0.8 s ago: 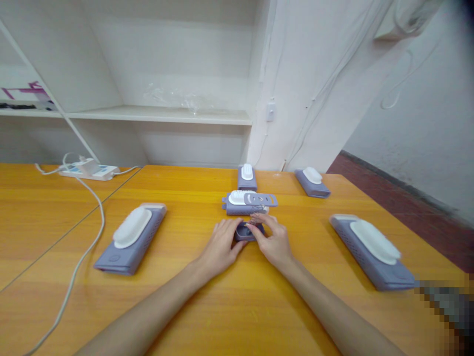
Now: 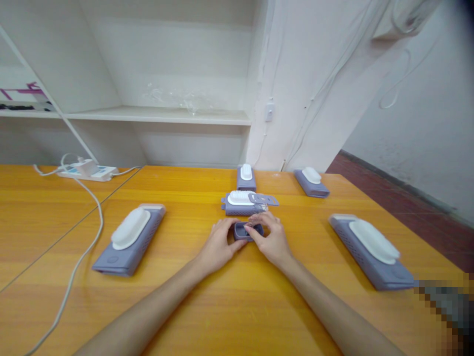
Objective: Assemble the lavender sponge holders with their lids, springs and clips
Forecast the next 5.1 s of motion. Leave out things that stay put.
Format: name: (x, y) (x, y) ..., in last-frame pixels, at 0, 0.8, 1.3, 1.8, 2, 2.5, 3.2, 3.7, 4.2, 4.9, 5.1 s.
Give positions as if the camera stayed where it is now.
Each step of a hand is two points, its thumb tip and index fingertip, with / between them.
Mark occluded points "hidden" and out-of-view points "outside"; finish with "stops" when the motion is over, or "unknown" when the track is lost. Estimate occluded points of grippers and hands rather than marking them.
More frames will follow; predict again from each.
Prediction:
lavender holder body with white brush: (243, 203) (243, 203) (246, 208) (249, 210) (250, 209) (251, 209) (252, 211) (260, 210) (262, 207) (258, 212) (259, 211)
lavender end lid: (247, 230) (205, 214) (190, 205) (188, 204) (189, 204) (191, 205) (191, 205) (191, 205) (195, 207) (204, 211) (210, 212)
metal spring with lavender slotted plate: (261, 204) (224, 186) (216, 190) (217, 194) (219, 199) (221, 201) (221, 201) (222, 200) (226, 202) (225, 210) (227, 210)
left hand: (246, 241)/(244, 224) (199, 202)/(206, 203) (177, 193)/(186, 197) (175, 195)/(184, 199) (176, 195)/(184, 200) (180, 194)/(187, 198) (180, 195)/(187, 198) (181, 195)/(186, 196) (188, 196)/(193, 196) (202, 199)/(205, 197) (208, 201)/(209, 199)
right hand: (247, 227)/(249, 223) (254, 223)/(258, 203) (255, 223)/(261, 201) (260, 224)/(264, 200) (268, 221)/(264, 200) (269, 222)/(263, 194) (262, 221)/(263, 198) (278, 203)/(276, 193) stops

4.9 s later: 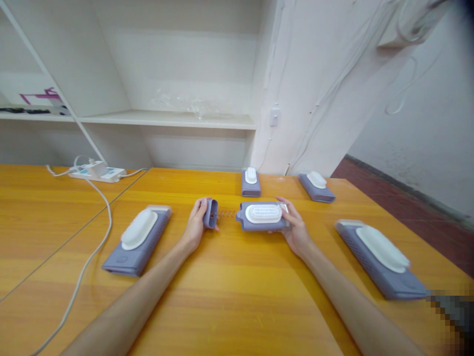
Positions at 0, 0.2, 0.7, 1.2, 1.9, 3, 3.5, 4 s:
lavender holder body with white brush: (264, 216) (265, 215) (263, 219) (259, 217) (252, 220) (251, 220) (248, 222) (245, 224)
lavender end lid: (210, 214) (216, 215) (218, 218) (223, 221) (218, 219) stops
left hand: (209, 202)/(212, 200) (214, 204)/(215, 202) (218, 207)/(219, 203) (223, 208)/(225, 206) (214, 206)/(217, 205) (217, 207)/(219, 205) (226, 214)/(220, 204) unknown
right hand: (282, 210)/(279, 199) (282, 209)/(279, 200) (281, 210)/(277, 201) (277, 211)/(275, 203) (272, 215)/(271, 205) (273, 216)/(272, 205) (268, 217)/(268, 206) (266, 220)/(265, 207)

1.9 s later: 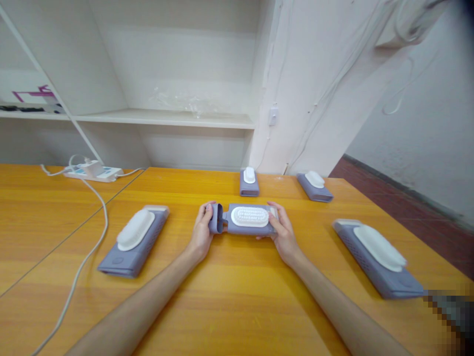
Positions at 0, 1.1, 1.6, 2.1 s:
left hand: (212, 206)/(215, 204) (215, 207)/(217, 205) (224, 214)/(218, 204) unknown

